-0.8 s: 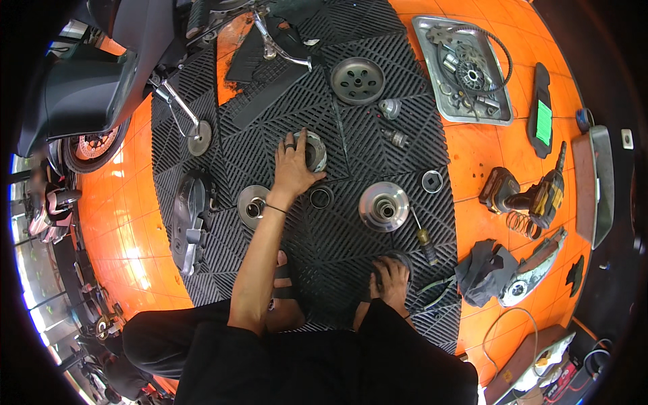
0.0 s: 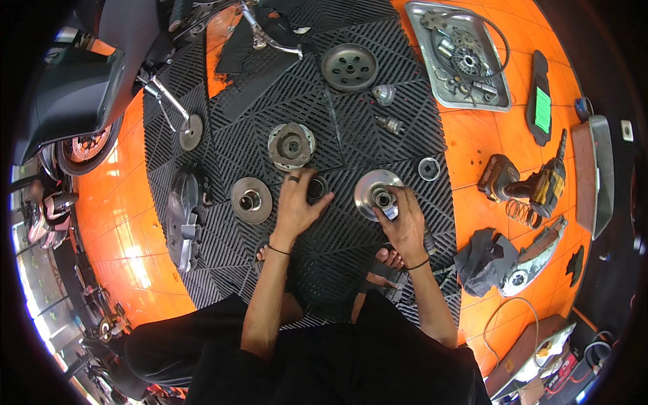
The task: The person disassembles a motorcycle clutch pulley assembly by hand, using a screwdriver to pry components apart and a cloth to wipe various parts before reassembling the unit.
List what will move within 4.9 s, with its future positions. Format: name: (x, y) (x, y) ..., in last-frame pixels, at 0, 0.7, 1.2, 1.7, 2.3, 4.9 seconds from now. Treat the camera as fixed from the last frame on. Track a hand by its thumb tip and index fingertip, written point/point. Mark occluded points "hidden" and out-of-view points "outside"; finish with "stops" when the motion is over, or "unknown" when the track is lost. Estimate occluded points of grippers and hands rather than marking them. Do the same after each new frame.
shiny steel pulley half with hub: (380, 195) (381, 196) (405, 210) (382, 206) (352, 213) (351, 210)
black spring collar: (316, 188) (316, 188) (314, 188) (312, 189) (335, 167) (337, 157)
dark grey cloth: (486, 261) (486, 261) (486, 261) (486, 261) (486, 261) (506, 270)
left hand: (330, 196)/(316, 171) (323, 197)/(313, 171) (320, 196)/(310, 175) (320, 195)/(308, 175) (338, 178)/(332, 154) unknown
right hand: (379, 210)/(390, 190) (387, 198)/(395, 190) (427, 219)/(407, 217) (418, 206)/(402, 197) (347, 229)/(356, 212) (482, 269)/(517, 282)

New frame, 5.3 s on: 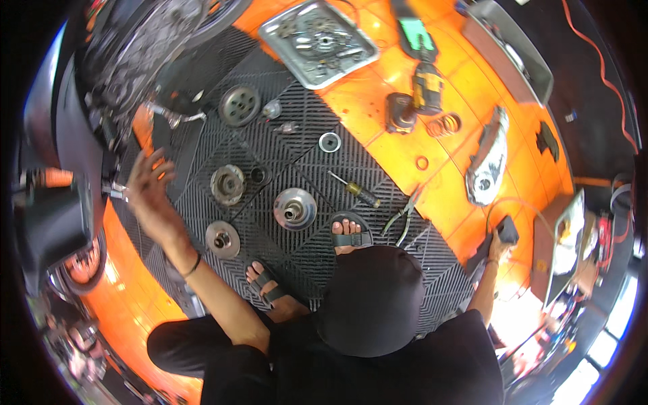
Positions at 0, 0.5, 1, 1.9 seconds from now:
dark grey cloth: (503, 233) (492, 250) stops
small silver metal ring cup: (330, 143) (330, 143) (330, 145) (325, 199)
left hand: (126, 184)/(144, 154) (271, 191)/(256, 172) (302, 224)/(282, 203) (265, 199)/(252, 177)
right hand: (492, 227)/(517, 242) (458, 197)/(475, 190) (330, 155)/(328, 131) (364, 216)/(381, 193)

